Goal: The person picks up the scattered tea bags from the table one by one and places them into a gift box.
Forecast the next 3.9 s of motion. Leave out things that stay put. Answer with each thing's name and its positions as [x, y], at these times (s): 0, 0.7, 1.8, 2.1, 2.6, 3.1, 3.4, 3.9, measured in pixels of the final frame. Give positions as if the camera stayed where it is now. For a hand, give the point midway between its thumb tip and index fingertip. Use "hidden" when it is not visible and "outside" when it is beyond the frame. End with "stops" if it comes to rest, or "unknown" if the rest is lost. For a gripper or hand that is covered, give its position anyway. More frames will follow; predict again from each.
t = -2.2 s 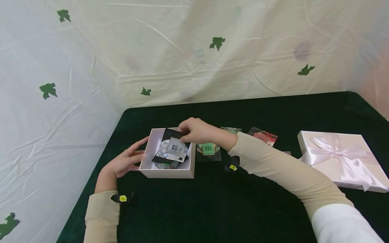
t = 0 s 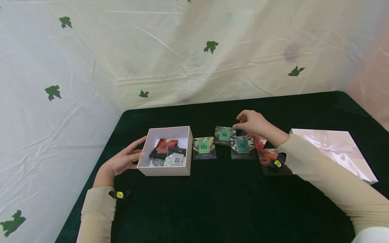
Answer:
tea bag with teal label: [243, 147] [243, 147] [242, 147] [242, 147] [237, 142] [224, 132] [214, 128] [193, 127]
right hand: [236, 123] [251, 139] [244, 141] [244, 139] [241, 131] [228, 121] [219, 117] [199, 117]

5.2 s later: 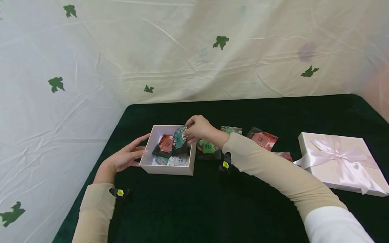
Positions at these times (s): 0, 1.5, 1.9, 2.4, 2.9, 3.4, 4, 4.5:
tea bag with orange label: [284, 156] [284, 156] [284, 156] [284, 156] [282, 171] [280, 172] [278, 174] [270, 171]
right hand: [185, 129] [238, 124] [257, 134] [275, 148] [282, 155] [281, 157] [282, 158] [275, 153]

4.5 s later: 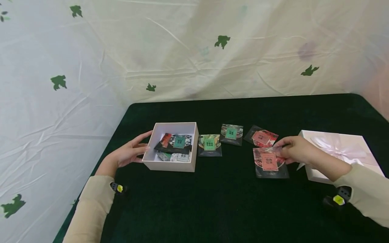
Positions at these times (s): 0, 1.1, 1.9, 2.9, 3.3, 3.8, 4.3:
tea bag with orange label: [270, 162] [236, 141] [193, 134] [164, 145] [162, 151] [164, 153] [164, 153]
right hand: [276, 150] [245, 128] [202, 120] [173, 133] [171, 141] [172, 141] [174, 128]

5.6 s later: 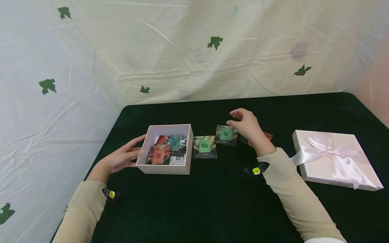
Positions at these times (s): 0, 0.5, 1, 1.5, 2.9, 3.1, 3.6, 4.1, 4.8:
tea bag with pink-red label: [266, 137] [266, 137] [266, 137] [255, 138] [239, 123] [233, 117] [208, 116] [184, 124] [165, 133]
right hand: [230, 117] [243, 121] [253, 127] [255, 131] [246, 115] [240, 113] [216, 111] [191, 119] [172, 126]

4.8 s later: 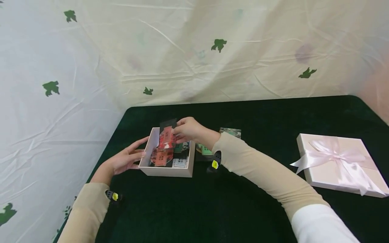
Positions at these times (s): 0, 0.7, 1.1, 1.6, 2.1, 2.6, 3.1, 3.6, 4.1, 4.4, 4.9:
tea bag with pink-red label: [168, 135] [161, 149] stops
tea bag with green label: [230, 133] [230, 133] [230, 133] [230, 133] [230, 133] [230, 140] [227, 141] [226, 140] [227, 130] [222, 125] [205, 118]
right hand: [175, 128] [178, 128] [192, 118] [216, 117] [232, 123] [233, 131] [232, 134] [232, 133] [233, 122] [227, 116] [212, 108]

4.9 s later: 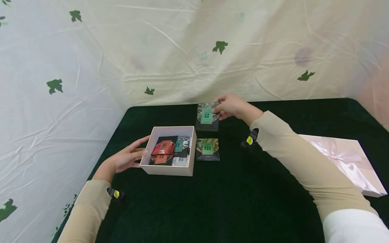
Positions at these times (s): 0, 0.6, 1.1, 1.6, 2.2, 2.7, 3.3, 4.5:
tea bag with green label: [207, 117] [185, 123] [176, 136] [178, 142] [177, 149] stops
yellow-green tea bag: [208, 149] [208, 149] [208, 149] [208, 149] [208, 149] [208, 149] [207, 150] [213, 138]
right hand: [213, 108] [188, 114] [178, 127] [181, 132] [195, 124] [206, 134] [209, 145] [216, 128]

